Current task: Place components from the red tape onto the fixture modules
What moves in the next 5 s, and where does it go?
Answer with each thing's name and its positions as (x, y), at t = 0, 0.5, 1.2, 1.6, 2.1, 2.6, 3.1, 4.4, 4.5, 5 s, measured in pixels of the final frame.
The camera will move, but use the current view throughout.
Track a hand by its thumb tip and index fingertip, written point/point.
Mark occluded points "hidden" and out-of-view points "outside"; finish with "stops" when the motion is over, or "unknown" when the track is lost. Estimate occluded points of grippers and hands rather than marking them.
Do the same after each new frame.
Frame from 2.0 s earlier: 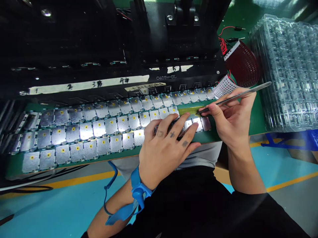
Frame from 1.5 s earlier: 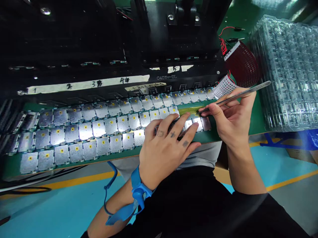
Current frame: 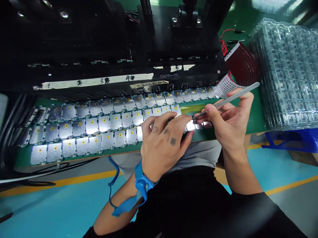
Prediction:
metal tweezers: (226, 101) (224, 101) (230, 102) (235, 94) (235, 94) (235, 95) (236, 95) (230, 95) (230, 95) (236, 92)
left hand: (189, 129)/(190, 118) (189, 128)/(189, 119) (189, 128)/(190, 120) (195, 133)/(196, 117) (196, 134)/(196, 116) (196, 135)/(197, 116) (194, 136)/(200, 120) (195, 137)/(199, 123) (195, 137)/(199, 123) (195, 137)/(198, 118)
right hand: (205, 106)/(228, 98) (203, 107)/(223, 99) (210, 106)/(230, 99) (217, 100)/(233, 92) (214, 101)/(230, 90) (214, 102)/(229, 92) (217, 100)/(233, 91) (210, 102)/(225, 89) (211, 102)/(225, 90) (218, 98)/(233, 89)

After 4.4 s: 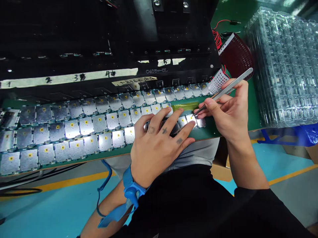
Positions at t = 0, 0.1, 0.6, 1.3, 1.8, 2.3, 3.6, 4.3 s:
metal tweezers: (224, 92) (224, 92) (231, 89) (231, 90) (231, 90) (239, 91) (240, 93) (293, 94)
left hand: (189, 137)/(193, 122) (188, 137)/(193, 122) (189, 137)/(192, 117) (189, 135)/(186, 114) (189, 135)/(190, 114) (188, 135)/(190, 117) (202, 143)/(204, 125) (203, 143)/(203, 125)
right hand: (203, 100)/(219, 85) (203, 100)/(219, 87) (211, 95)/(227, 85) (208, 100)/(224, 87) (207, 101)/(224, 87) (218, 97)/(234, 84) (217, 100)/(231, 89) (253, 97)/(269, 85)

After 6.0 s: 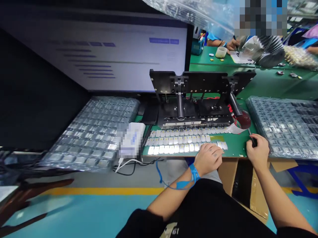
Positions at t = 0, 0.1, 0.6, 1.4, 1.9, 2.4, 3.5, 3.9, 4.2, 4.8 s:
left hand: (220, 156)/(222, 155) (219, 157)/(221, 156) (216, 159)/(217, 163) (159, 142)/(155, 149) (159, 142)/(159, 141) stops
right hand: (249, 142)/(249, 137) (250, 142)/(249, 137) (251, 141)/(250, 137) (260, 145)/(257, 141) (234, 143)/(231, 140) (224, 146)/(223, 143) (234, 145)/(230, 141) (230, 145)/(226, 143) (215, 157)/(213, 148) (213, 161)/(215, 148)

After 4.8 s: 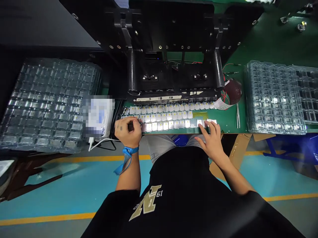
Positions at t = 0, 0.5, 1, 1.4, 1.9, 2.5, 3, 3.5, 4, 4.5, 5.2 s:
small silver square module: (214, 122) (210, 113) stops
small silver square module: (209, 122) (205, 113) stops
small silver square module: (200, 123) (200, 115) stops
left hand: (135, 121)/(137, 121) (135, 121)/(136, 121) (132, 121)/(133, 121) (119, 130)/(122, 127) (146, 138)/(141, 128) (149, 139)/(142, 128) (149, 139)/(142, 128) (150, 139)/(142, 128) (162, 140)/(158, 129) (154, 136)/(149, 124) (146, 94)/(152, 95)
right hand: (196, 137)/(199, 125) (192, 132)/(196, 117) (193, 129)/(198, 116) (194, 134)/(192, 127) (183, 137)/(181, 127) (185, 137)/(182, 128) (183, 137)/(181, 128) (184, 137)/(181, 128) (183, 138)/(180, 129) (196, 130)/(194, 124) (211, 82)/(209, 92)

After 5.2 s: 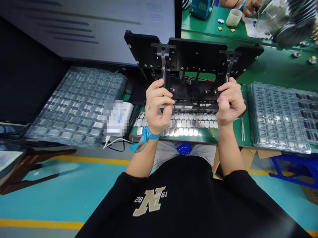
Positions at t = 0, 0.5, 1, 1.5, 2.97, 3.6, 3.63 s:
left hand: (169, 103)/(173, 104) (168, 100)/(173, 105) (167, 99)/(173, 106) (169, 99)/(173, 106) (188, 138)/(195, 130) (196, 140)/(200, 140) (196, 139)/(200, 140)
right hand: (222, 98)/(219, 105) (227, 94)/(221, 104) (230, 94)/(221, 103) (228, 95)/(222, 103) (214, 93)/(204, 97) (257, 148)/(262, 141) (258, 148)/(262, 141)

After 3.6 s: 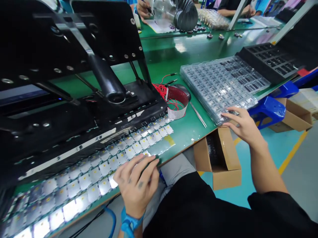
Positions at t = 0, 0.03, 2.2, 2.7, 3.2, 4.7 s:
left hand: (154, 165)/(158, 162) (154, 164)/(158, 162) (151, 168)/(158, 163) (153, 165)/(159, 162) (154, 169)/(160, 167) (157, 150)/(159, 143)

